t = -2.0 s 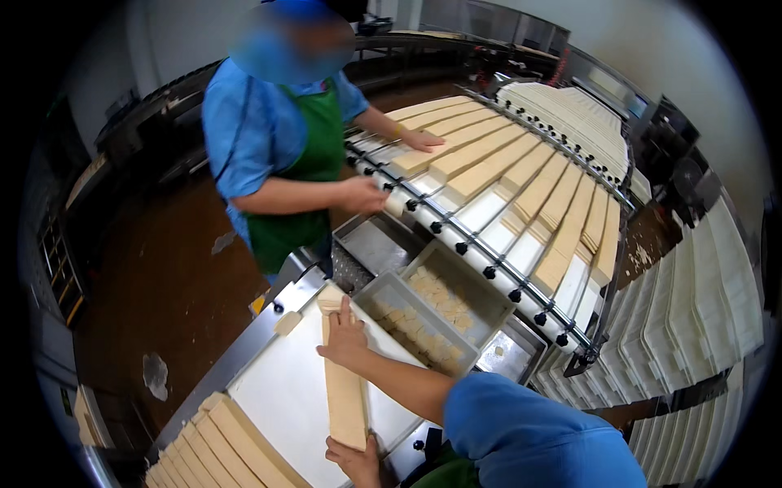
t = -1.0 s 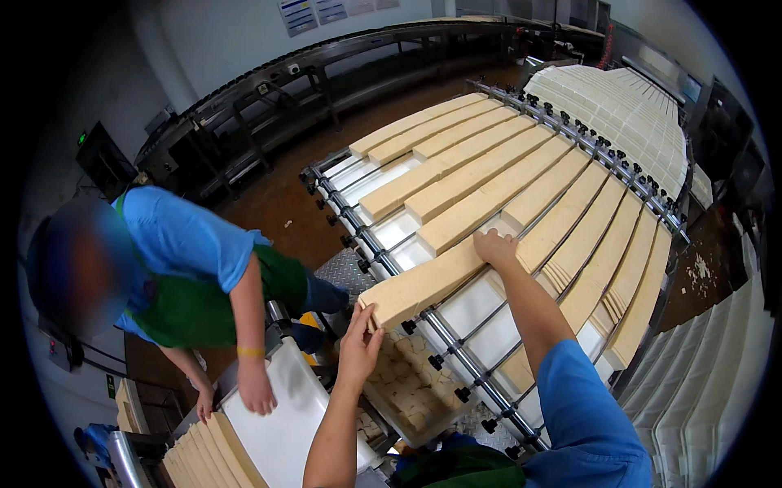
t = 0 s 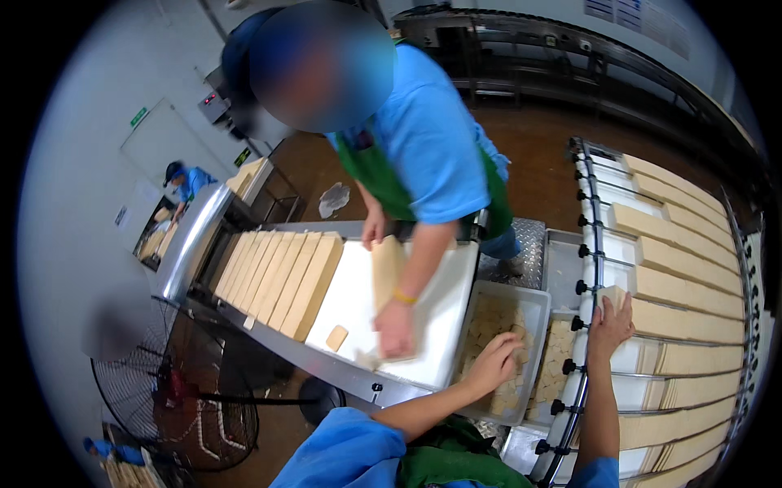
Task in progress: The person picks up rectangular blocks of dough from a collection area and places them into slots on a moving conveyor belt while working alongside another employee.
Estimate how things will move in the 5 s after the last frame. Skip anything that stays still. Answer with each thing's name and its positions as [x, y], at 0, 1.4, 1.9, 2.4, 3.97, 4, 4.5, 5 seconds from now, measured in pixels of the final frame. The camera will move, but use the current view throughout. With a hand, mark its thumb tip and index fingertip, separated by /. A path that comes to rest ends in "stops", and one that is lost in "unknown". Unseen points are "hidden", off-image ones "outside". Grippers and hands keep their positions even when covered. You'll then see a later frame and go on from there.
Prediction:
long beige dough block: [648, 315] [667, 320] stops
long beige dough block: [313, 287] [313, 287] [318, 276] [336, 288] [605, 463] [606, 463] [619, 458] [649, 460]
small dough scrap: hidden hidden hidden hidden [555, 467] [556, 468] [571, 463] [513, 384]
left hand: [512, 357]/[521, 343] [327, 330]/[299, 323] [332, 334]/[307, 322] [337, 341]/[315, 321] [550, 478]/[578, 460] [552, 478]/[579, 460] [561, 466]/[590, 456] [485, 387]/[490, 355]
right hand: [602, 310]/[608, 298] [582, 305]/[579, 295] [370, 271]/[387, 252] [359, 261]/[381, 246] [659, 444]/[661, 450] [660, 444]/[662, 450] [666, 440]/[675, 450] [592, 427]/[611, 425]

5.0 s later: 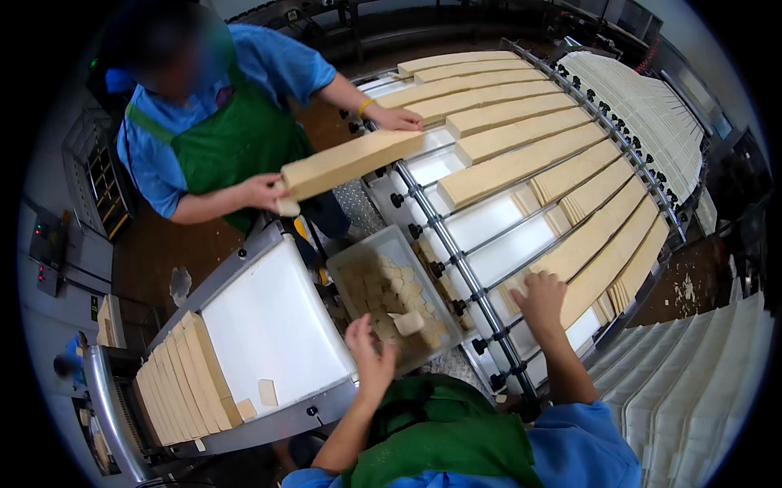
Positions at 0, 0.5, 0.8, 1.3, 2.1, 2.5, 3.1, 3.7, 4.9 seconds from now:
long beige dough block: [210, 370] [210, 370] [210, 370] [219, 359] [246, 350] [313, 318] [491, 255] [515, 243] [545, 226]
flat square dough scrap: [268, 393] [269, 388] [323, 369] stops
left hand: [388, 343]/[366, 316] [284, 393]/[262, 381] [259, 409]/[234, 419] [257, 400]/[234, 409] [272, 402]/[247, 392] [303, 374]/[273, 356] [446, 309]/[425, 263] [468, 293]/[462, 253] [295, 361]/[273, 355]
right hand: [514, 296]/[529, 281] [535, 286]/[547, 254] [514, 274]/[522, 243] [275, 326]/[267, 304] [237, 309]/[246, 281] [327, 274]/[363, 251] [540, 214]/[547, 221] [552, 212]/[561, 214] [425, 285]/[422, 257]

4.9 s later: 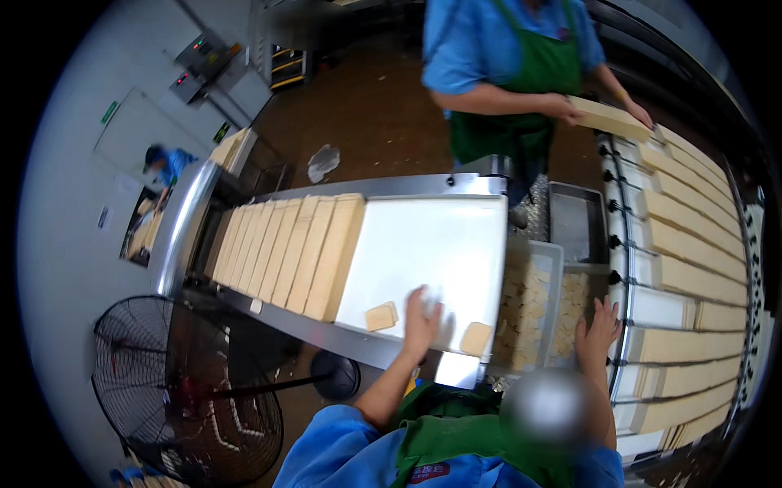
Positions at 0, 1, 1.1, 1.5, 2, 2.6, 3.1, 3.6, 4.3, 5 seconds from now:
long beige dough block: [336, 256] [382, 271] [381, 272] [453, 282] [590, 294] [636, 301] [657, 304] [663, 305] [687, 313] [687, 313]
long beige dough block: [295, 251] [295, 251] [295, 251] [295, 251] [295, 251] [295, 251] [295, 251] [295, 251] [295, 251] [333, 251]
small dough scrap: hidden hidden hidden hidden hidden [604, 296] [623, 295] [601, 295] hidden hidden
left hand: [439, 305]/[423, 287] [365, 317]/[335, 306] [366, 319]/[336, 307] [409, 325]/[389, 300] [544, 311]/[545, 267] [602, 307]/[617, 279] [620, 304]/[634, 283] [591, 307]/[604, 288] [365, 312]/[338, 304] [353, 312]/[325, 302]
right hand: [584, 323]/[599, 299] [350, 222]/[364, 201] [354, 224]/[370, 203] [458, 234]/[499, 222] [652, 286]/[666, 302] [685, 299]/[685, 310] [678, 297]/[688, 304] [664, 288]/[683, 290] [561, 302]/[574, 275] [373, 233]/[385, 210]

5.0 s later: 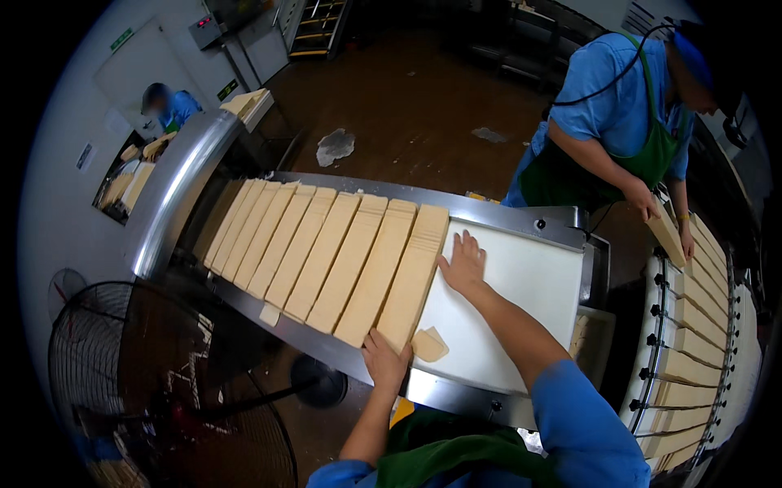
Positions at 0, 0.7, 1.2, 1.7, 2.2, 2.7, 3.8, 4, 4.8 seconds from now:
long beige dough block: [413, 278] [494, 309] [624, 395] [632, 475] [642, 471] [650, 468] [661, 467] stops
long beige dough block: [348, 262] [348, 262] [348, 262] [348, 262] [348, 262] [348, 262] [348, 262] [348, 262] [417, 277]
left hand: [407, 346]/[373, 330] [466, 371]/[445, 335] [570, 404]/[596, 378] [583, 487]/outside [597, 476]/[604, 479] [608, 472]/[614, 473] [502, 381]/[504, 378] [400, 352]/[376, 345] [420, 339]/[381, 327]
right hand: [441, 258]/[457, 234] [512, 262]/[544, 250] [651, 395]/[660, 407] [650, 461]/[643, 467] [660, 457]/[660, 459] [665, 451]/[667, 459] [606, 385]/[617, 364] [578, 387]/[583, 371] [439, 263]/[453, 239]

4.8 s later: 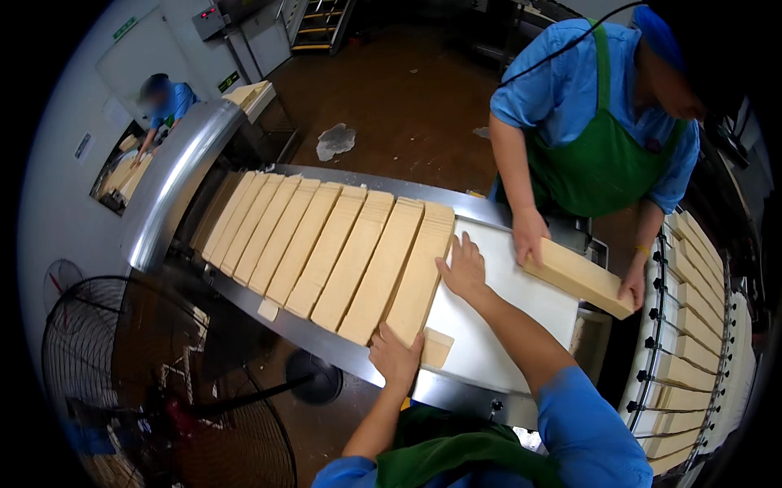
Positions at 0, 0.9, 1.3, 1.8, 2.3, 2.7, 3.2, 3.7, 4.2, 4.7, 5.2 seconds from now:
long beige dough block: [419, 274] [561, 332] [638, 416] [646, 421] [653, 423] [669, 431] [671, 420] [665, 426] stops
small dough scrap: hidden hidden hidden [620, 417] [624, 419] [625, 418] [599, 401] [568, 382] hidden hidden hidden
left hand: [420, 337]/[381, 325] [497, 357]/[491, 327] [592, 422]/[619, 391] [612, 431]/[632, 402] [617, 433]/[636, 406] [618, 425]/[636, 408] [535, 362]/[532, 334] [570, 397]/[564, 384] [545, 405]/[546, 401] [548, 400]/[552, 396] [455, 350]/[433, 332]
right hand: [441, 260]/[455, 237] [574, 304]/[600, 308] [651, 412]/[647, 421] [655, 411]/[654, 417] [655, 415]/[659, 417] [632, 417]/[650, 406] [621, 414]/[628, 410] [621, 421]/[625, 418] [624, 422]/[629, 417] [631, 413]/[638, 408] [629, 411]/[644, 402]

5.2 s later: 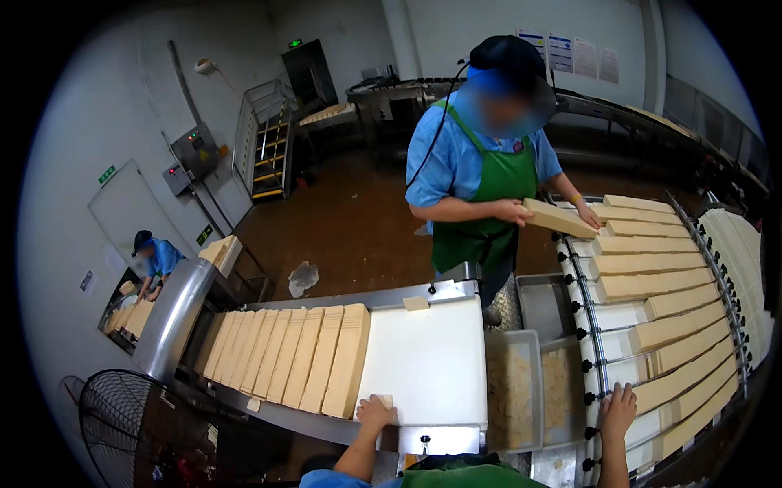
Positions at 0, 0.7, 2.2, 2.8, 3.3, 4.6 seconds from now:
long beige dough block: [347, 360] [347, 360] [362, 363] [464, 364] [586, 318] [638, 306]
layered square dough scrap: [382, 404] [490, 406] hidden hidden hidden hidden
left hand: [395, 410]/[374, 400] [475, 419]/[476, 407] [385, 420]/[352, 407] [429, 405]/[409, 383] [535, 348]/[528, 316] [447, 395]/[430, 384]
right hand: [606, 402]/[619, 385] [609, 399]/[631, 385] [358, 326]/[370, 309] [488, 340]/[519, 333] [615, 300]/[633, 306] [584, 319]/[589, 307]

